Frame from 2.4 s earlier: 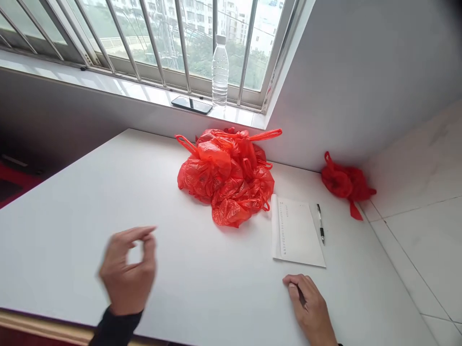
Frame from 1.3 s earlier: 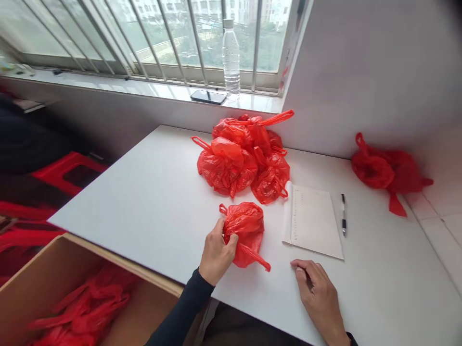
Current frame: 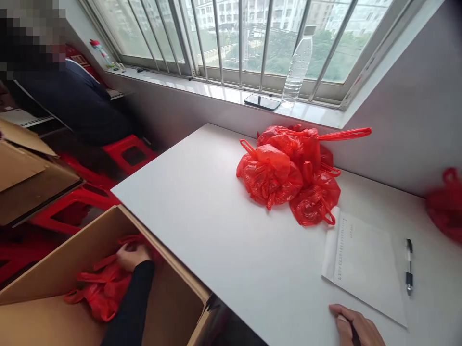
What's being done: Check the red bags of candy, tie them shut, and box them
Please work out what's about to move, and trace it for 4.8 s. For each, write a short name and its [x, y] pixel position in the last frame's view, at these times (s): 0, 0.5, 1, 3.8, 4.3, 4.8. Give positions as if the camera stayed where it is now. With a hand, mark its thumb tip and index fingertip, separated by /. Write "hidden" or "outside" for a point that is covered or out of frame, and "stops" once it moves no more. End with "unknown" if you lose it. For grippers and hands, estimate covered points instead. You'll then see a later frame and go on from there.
red plastic candy bag: [273, 163] [273, 163] [267, 249] outside [338, 335] outside
left hand: [144, 228]/[133, 226] [250, 178]/[245, 179] [289, 290]/[289, 288] [259, 321]/[251, 286] [240, 294]/[235, 280] [238, 312]/[238, 298]

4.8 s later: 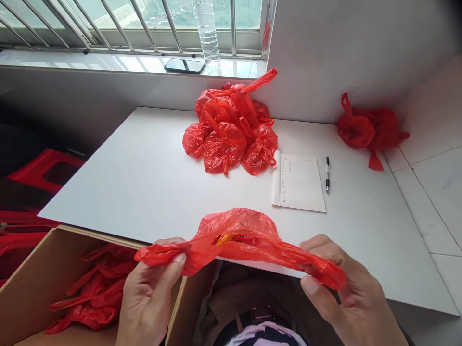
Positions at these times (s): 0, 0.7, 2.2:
red plastic candy bag: [237, 237] [256, 248] [249, 256]
left hand: [179, 258]/[182, 249] [289, 265]/[279, 283] [231, 241]/[250, 230]
right hand: [305, 274]/[306, 274] [277, 305]/[275, 279] [254, 234]/[240, 227]

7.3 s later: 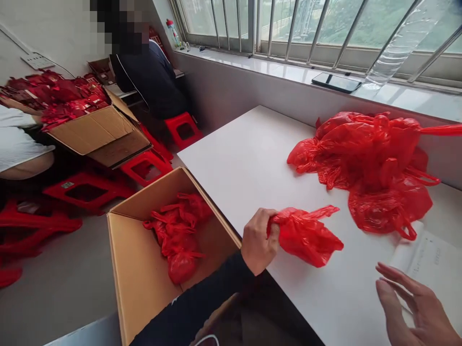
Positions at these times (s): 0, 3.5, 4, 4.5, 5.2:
right hand: [365, 291]/[372, 265] outside outside outside outside

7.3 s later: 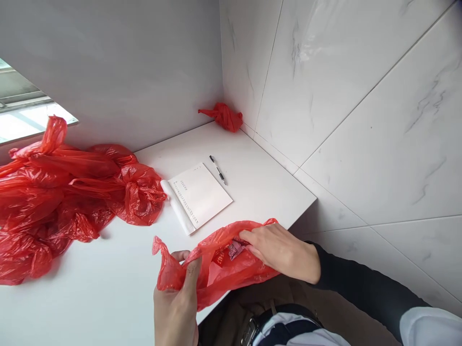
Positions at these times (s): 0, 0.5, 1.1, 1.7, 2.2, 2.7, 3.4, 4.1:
red plastic candy bag: [227, 259] [221, 266] [228, 258] [235, 252] [235, 254] [228, 256] [228, 258] [234, 261]
left hand: [199, 252]/[194, 258] [190, 262]/[187, 253] [191, 264]/[186, 265] [207, 266]/[193, 258] [203, 268]/[176, 254] [198, 267]/[177, 253] [194, 267]/[174, 256] [205, 271]/[203, 259]

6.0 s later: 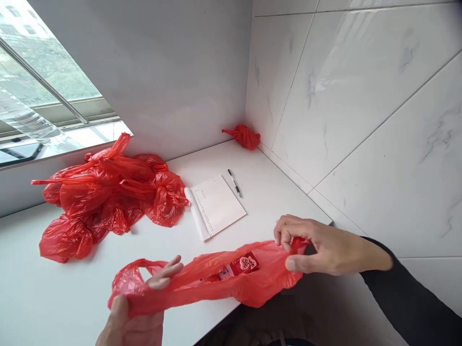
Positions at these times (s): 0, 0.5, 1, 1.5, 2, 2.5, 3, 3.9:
red plastic candy bag: [238, 272] [240, 283] [231, 288] [229, 278] [235, 278] [235, 280] [230, 277] [236, 278]
right hand: [288, 268]/[294, 259] [283, 243]/[284, 240] [227, 316]/[213, 265] [234, 283]/[232, 277] [229, 263]/[215, 240] [229, 267]/[228, 260] [259, 234]/[260, 237] [251, 249]/[243, 245]

